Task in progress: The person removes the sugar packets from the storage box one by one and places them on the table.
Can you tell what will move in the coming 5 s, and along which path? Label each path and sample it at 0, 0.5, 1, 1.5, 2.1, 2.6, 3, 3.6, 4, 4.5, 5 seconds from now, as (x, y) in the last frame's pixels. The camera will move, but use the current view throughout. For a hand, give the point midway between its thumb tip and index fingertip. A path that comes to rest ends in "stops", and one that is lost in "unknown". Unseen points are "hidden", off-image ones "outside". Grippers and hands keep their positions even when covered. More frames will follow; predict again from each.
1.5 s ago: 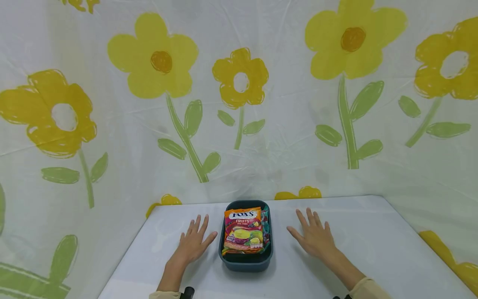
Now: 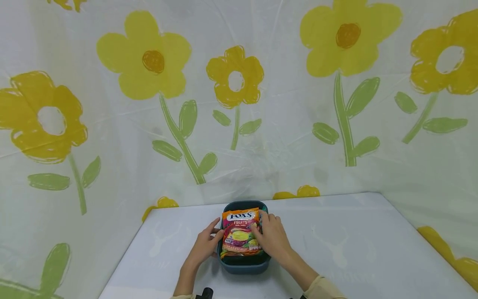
orange Fox's fruit candy packet: (241, 232) (240, 231) (240, 231) (240, 231) (239, 230) (241, 230) (244, 229) (257, 222) (265, 219) (276, 215) (286, 212)
right hand: (254, 220) (247, 223) (248, 216) (244, 218) (242, 218) (245, 217) (253, 214) (267, 211) (276, 209) (287, 204) (298, 201)

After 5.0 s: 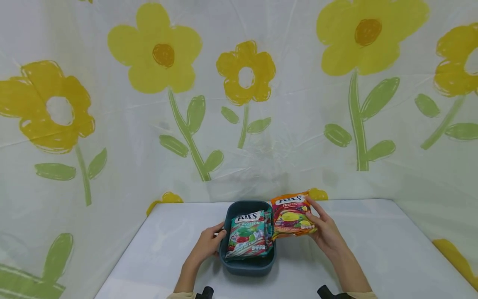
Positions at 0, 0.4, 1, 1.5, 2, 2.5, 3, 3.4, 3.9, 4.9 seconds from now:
orange Fox's fruit candy packet: (293, 215) (301, 215) (300, 221) (293, 223) (291, 222) (292, 224) stops
right hand: (306, 204) (315, 204) (314, 207) (305, 211) (303, 211) (305, 212) (303, 215) (305, 217) (305, 224) (299, 234)

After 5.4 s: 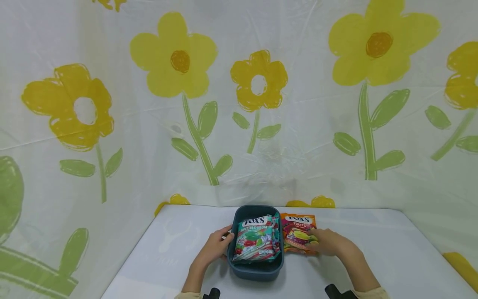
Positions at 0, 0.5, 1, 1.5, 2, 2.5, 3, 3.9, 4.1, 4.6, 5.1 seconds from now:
right hand: (305, 244) (292, 239) (276, 239) (264, 236) (259, 236) (255, 232) (248, 226) (249, 222) stops

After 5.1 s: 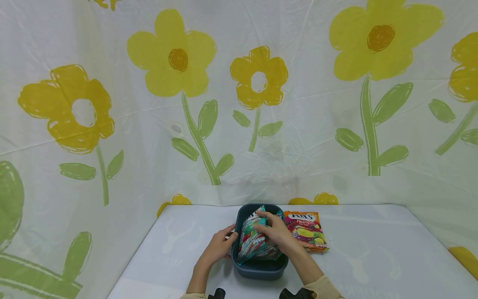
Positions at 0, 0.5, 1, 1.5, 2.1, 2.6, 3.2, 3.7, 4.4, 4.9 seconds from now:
teal Fox's mint candy packet: (258, 235) (258, 235) (258, 236) (258, 236) (259, 235) (264, 234) (269, 235) (274, 235) (284, 234) (295, 231)
right hand: (254, 220) (255, 221) (258, 220) (259, 222) (261, 219) (267, 218) (274, 220) (281, 221) (292, 220) (304, 217)

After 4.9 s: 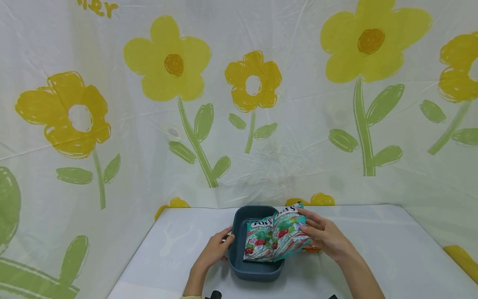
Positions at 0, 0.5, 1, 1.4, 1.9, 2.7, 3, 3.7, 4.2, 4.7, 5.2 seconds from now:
teal Fox's mint candy packet: (291, 232) (299, 228) (308, 227) (315, 227) (322, 227) (331, 228) (332, 229) (335, 230) (334, 230) (336, 232) (336, 234)
right hand: (300, 218) (310, 216) (320, 214) (327, 215) (335, 215) (343, 218) (344, 220) (348, 217) (342, 219) (342, 227) (341, 231)

